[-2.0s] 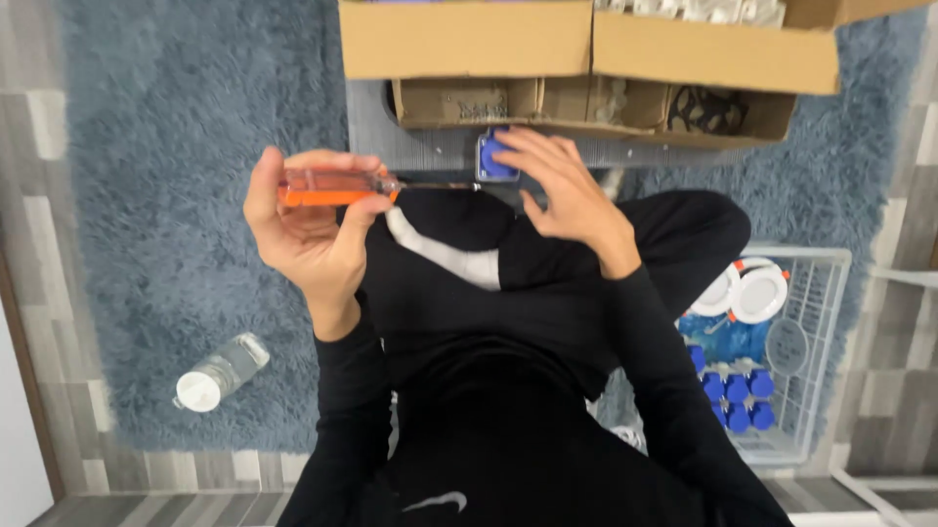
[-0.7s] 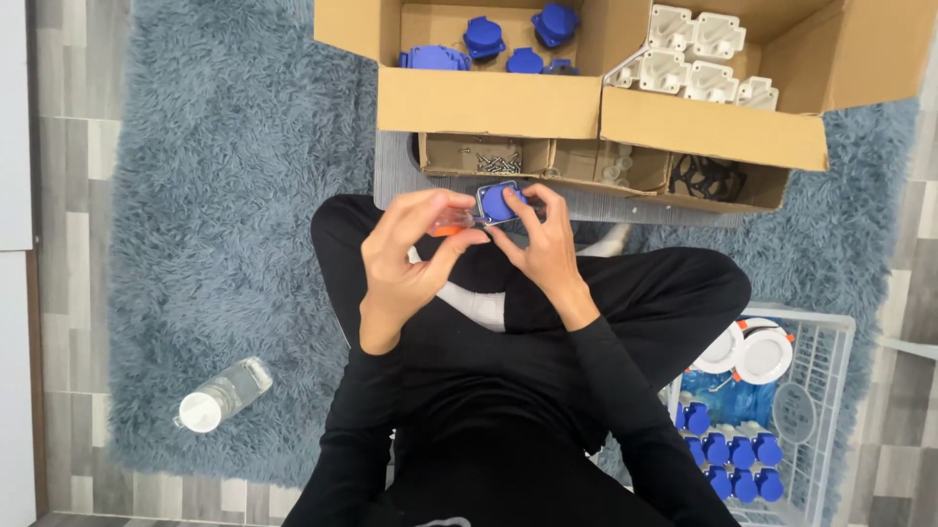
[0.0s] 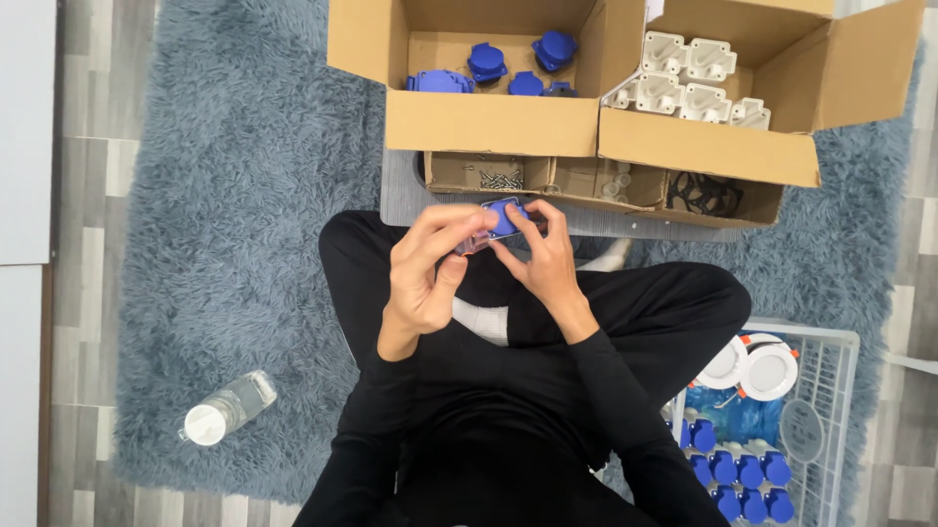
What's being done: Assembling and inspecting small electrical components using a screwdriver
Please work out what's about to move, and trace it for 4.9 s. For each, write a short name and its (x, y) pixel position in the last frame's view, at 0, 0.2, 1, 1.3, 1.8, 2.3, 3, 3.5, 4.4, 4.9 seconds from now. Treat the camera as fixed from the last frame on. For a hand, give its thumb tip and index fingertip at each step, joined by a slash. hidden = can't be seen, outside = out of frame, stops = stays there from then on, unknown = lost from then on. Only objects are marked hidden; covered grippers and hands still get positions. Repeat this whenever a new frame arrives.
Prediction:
orange-handled screwdriver: (473, 242) (476, 252) (478, 240) (484, 241) (487, 240) (494, 244) (491, 241) (496, 246) (483, 243) (481, 243)
left hand: (461, 254)/(484, 216) (497, 264)/(486, 223) (488, 250)/(491, 213) (501, 264)/(494, 220) (483, 255)/(500, 216) (503, 258)/(512, 227) (505, 262)/(510, 214) (515, 269)/(516, 220) (507, 259)/(502, 210) (508, 262)/(498, 213)

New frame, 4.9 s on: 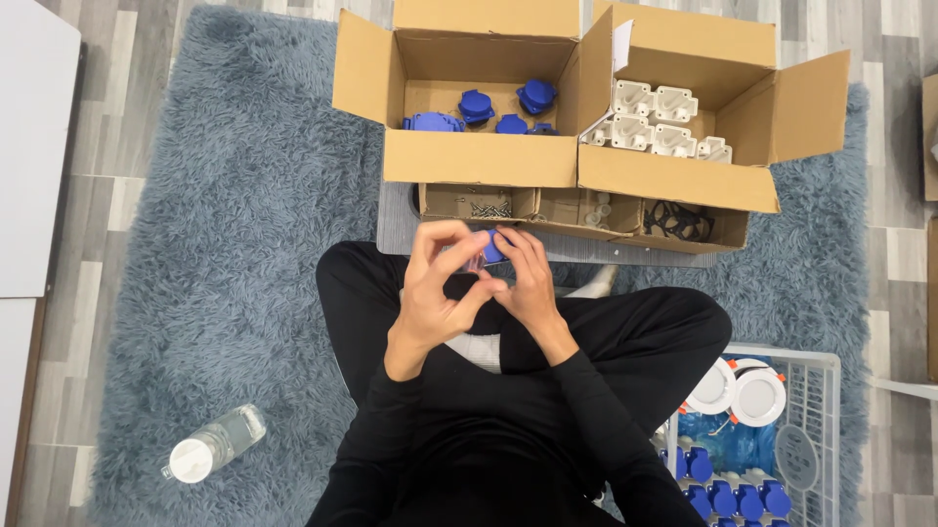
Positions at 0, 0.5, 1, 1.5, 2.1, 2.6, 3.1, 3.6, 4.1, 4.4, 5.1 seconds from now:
left hand: (501, 280)/(490, 233) (497, 282)/(495, 241) (480, 273)/(491, 240) (467, 270)/(486, 240) (478, 268)/(486, 236) (492, 271)/(488, 234) (496, 275)/(492, 242) (495, 281)/(489, 240) (492, 278)/(491, 239) (469, 269)/(489, 238) (492, 280)/(487, 242)

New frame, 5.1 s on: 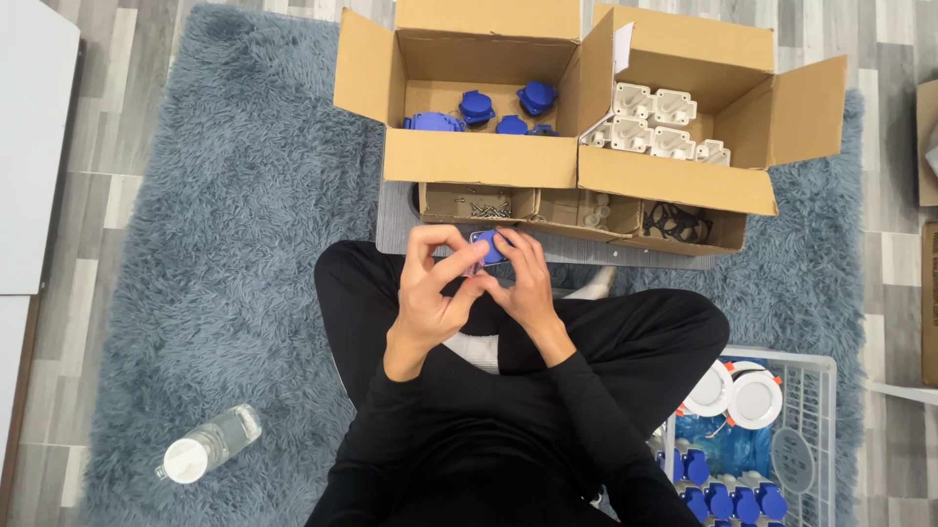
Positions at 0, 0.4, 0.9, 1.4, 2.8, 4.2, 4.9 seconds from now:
orange-handled screwdriver: (473, 268) (474, 268) (472, 268) (472, 262) (464, 398) stops
white socket with blue cap: (490, 247) (490, 248) (490, 248) (490, 248) (489, 276) (450, 352) (462, 341)
left hand: (492, 280)/(488, 242) (493, 282)/(487, 243) (486, 277)/(485, 244) (475, 266)/(484, 239) (476, 346)/(482, 322) (444, 357)/(439, 310) (441, 332)/(456, 302)
right hand: (472, 271)/(494, 235) (476, 266)/(494, 235) (473, 268)/(493, 235) (475, 265)/(494, 236) (481, 292)/(511, 260) (464, 379)/(490, 320) (467, 370)/(472, 328)

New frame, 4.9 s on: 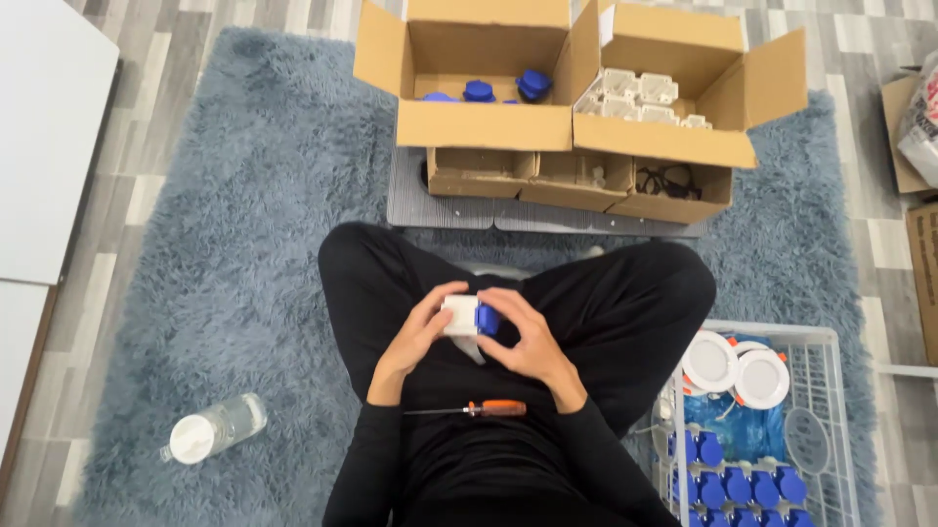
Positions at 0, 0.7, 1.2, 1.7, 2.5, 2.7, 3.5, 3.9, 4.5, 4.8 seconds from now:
white socket with blue cap: (469, 315) (492, 297) (501, 288) (499, 288) (497, 287) (500, 286) (492, 291) stops
left hand: (448, 309)/(462, 286) (488, 307)/(486, 271) (499, 316)/(495, 270) (496, 302)/(495, 264) (495, 309)/(496, 269) (498, 313)/(499, 269) (491, 291)/(496, 267) (497, 312)/(495, 268) (488, 290)/(491, 264) (477, 275)/(494, 276)
right hand: (474, 339)/(478, 294) (494, 327)/(508, 271) (507, 301)/(515, 265) (500, 310)/(509, 271) (510, 298)/(511, 260) (504, 300)/(510, 262) (488, 315)/(498, 267) (506, 298)/(506, 268) (495, 307)/(503, 270) (492, 310)/(497, 272)

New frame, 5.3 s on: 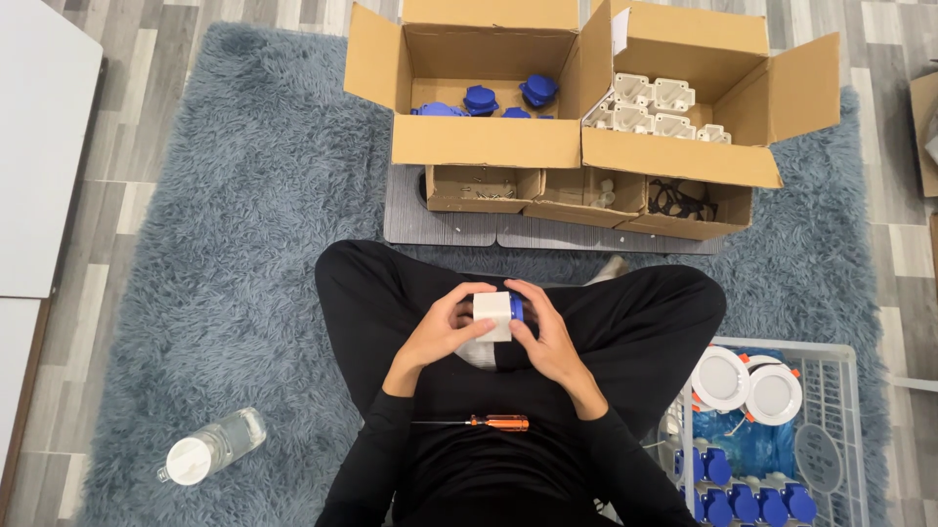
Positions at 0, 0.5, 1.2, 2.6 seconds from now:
left hand: (492, 323)/(492, 287) (500, 345)/(498, 291) (472, 299)/(498, 292) (484, 310)/(496, 292)
right hand: (510, 320)/(507, 284) (506, 320)/(504, 291) (494, 343)/(496, 314) (497, 334)/(506, 300)

